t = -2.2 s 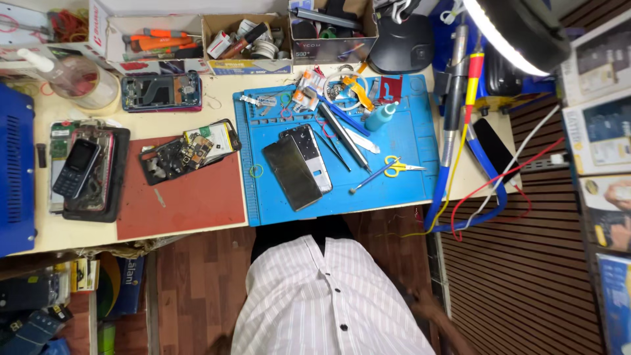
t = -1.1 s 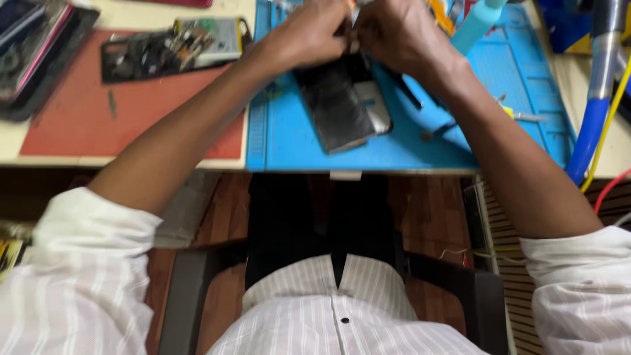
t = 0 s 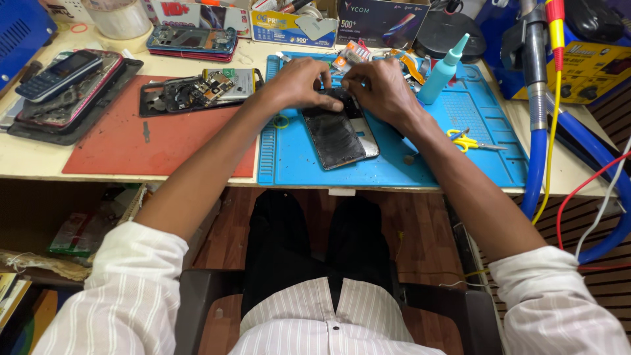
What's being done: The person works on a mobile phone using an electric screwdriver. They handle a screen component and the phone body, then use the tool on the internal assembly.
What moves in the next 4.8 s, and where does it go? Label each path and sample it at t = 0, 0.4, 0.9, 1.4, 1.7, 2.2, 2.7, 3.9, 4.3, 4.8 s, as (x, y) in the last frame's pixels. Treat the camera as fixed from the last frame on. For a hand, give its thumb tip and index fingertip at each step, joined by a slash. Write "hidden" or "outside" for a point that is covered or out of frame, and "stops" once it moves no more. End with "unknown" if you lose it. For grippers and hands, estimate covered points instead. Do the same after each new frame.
left hand: (335, 113)/(323, 88) (331, 115)/(325, 92) (326, 120)/(324, 94) (328, 105)/(326, 94) (329, 93)/(327, 89) (298, 72)/(333, 82) (301, 77)/(326, 85) (302, 78)/(318, 90) (311, 85)/(324, 89) (311, 83)/(324, 88)
right hand: (348, 85)/(345, 80) (345, 88)/(339, 83) (345, 99)/(340, 95) (337, 92)/(338, 108) (336, 107)/(332, 98) (346, 101)/(345, 89) (343, 103)/(341, 91) (345, 93)/(344, 90) (344, 94)/(344, 94) (346, 88)/(344, 92)

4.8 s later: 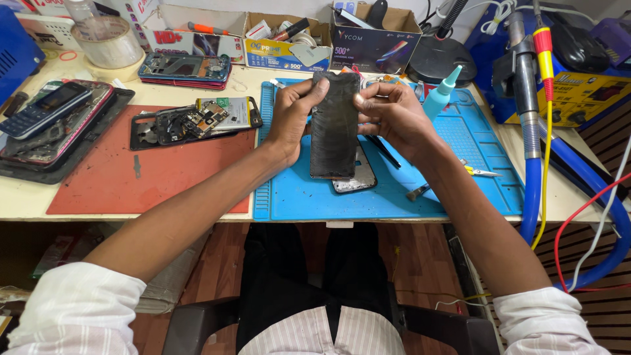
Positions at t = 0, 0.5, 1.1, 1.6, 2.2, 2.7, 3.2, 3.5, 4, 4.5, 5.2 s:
black phone screen panel: (334, 125) (332, 137) (341, 124) (339, 104) (269, 67) (329, 85) (321, 84) (309, 74) (320, 81) (322, 154) (319, 152)
black and silver phone body: (358, 170) (358, 170) (358, 170) (358, 170) (340, 160) (319, 145) (231, 114) (240, 110) stops
left hand: (325, 83)/(338, 92) (331, 88)/(329, 93) (331, 101)/(332, 95) (323, 82)/(339, 85) (259, 61)/(260, 50) (317, 75)/(327, 60) (312, 79)/(316, 59) (303, 77)/(299, 65) (217, 49)/(273, 54) (344, 116)/(352, 115) (338, 116)/(348, 105)
right hand: (361, 94)/(359, 99) (365, 92)/(361, 100) (377, 74)/(365, 87) (353, 106)/(348, 95) (329, 166)/(349, 118) (322, 94)/(316, 83) (308, 77)/(293, 79) (358, 62)/(343, 75) (367, 86)/(357, 83) (344, 105)/(341, 105) (341, 100)/(339, 111)

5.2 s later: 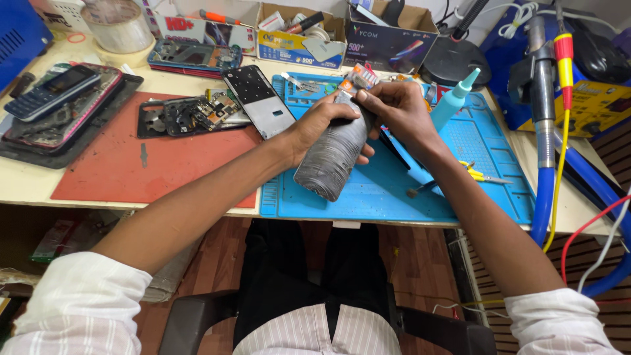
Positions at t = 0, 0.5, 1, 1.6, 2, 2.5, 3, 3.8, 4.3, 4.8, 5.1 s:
black phone screen panel: (333, 148) (336, 144) (340, 138) (339, 137) (340, 138) (338, 139) (326, 119) (333, 135) (336, 145) stops
left hand: (357, 111)/(367, 101) (351, 97)/(366, 99) (345, 91)/(361, 91) (342, 91)/(356, 86) (339, 86)/(361, 90) (290, 56)/(361, 87) (253, 48)/(338, 61) (312, 61)/(361, 87) (325, 66)/(369, 100) (341, 69)/(370, 97) (360, 95)/(360, 92)
right hand: (360, 95)/(356, 107) (365, 91)/(356, 104) (366, 93)/(359, 99) (367, 92)/(360, 100) (368, 92)/(360, 99) (372, 87)/(363, 100) (377, 84)/(360, 98) (370, 85)/(356, 94) (372, 100)/(362, 96) (379, 91)/(363, 96) (382, 99)/(369, 97)

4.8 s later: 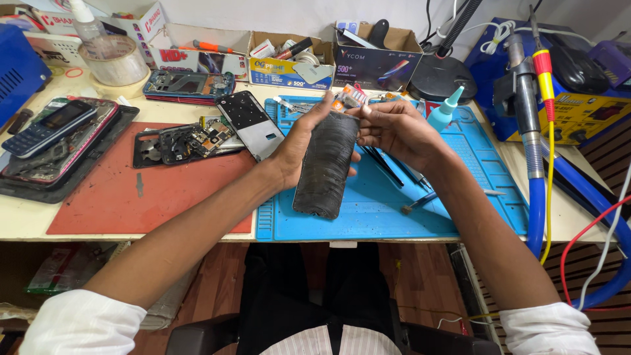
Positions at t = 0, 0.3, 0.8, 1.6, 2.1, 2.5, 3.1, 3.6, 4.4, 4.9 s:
black phone screen panel: (326, 165) (326, 166) (326, 170) (322, 157) (319, 161) (317, 161) (329, 161) (334, 162) (343, 157) (345, 158)
silver electric screwdriver: hidden hidden hidden (401, 156) (387, 134) (354, 130) (377, 99) (397, 92) (408, 87) (405, 88)
turquoise squeeze bottle: (442, 113) (442, 113) (442, 113) (442, 113) (474, 141) (461, 143) stops
left hand: (326, 94)/(356, 118) (346, 117)/(346, 113) (351, 122)/(352, 117) (332, 103)/(339, 103) (334, 120)/(339, 109) (334, 117)/(335, 109) (331, 121)/(330, 106) (328, 117)/(334, 114) (336, 118)/(340, 111) (333, 118)/(336, 111)
right hand: (365, 112)/(350, 116) (368, 118)/(356, 117) (371, 121)/(361, 121) (371, 108)/(368, 104) (388, 139)/(393, 131) (361, 122)/(350, 128) (374, 114)/(365, 93) (389, 98)/(389, 84) (390, 90)/(403, 81) (386, 91)/(397, 84)

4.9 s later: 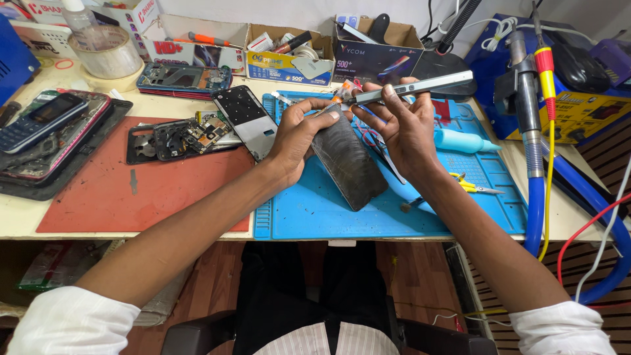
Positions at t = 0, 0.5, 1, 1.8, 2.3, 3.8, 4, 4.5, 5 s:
silver electric screwdriver: (410, 87) (411, 88) (408, 91) (405, 95) stops
right hand: (390, 89)/(402, 81) (388, 89)/(398, 82) (386, 92)/(399, 85) (384, 95)/(396, 89) stops

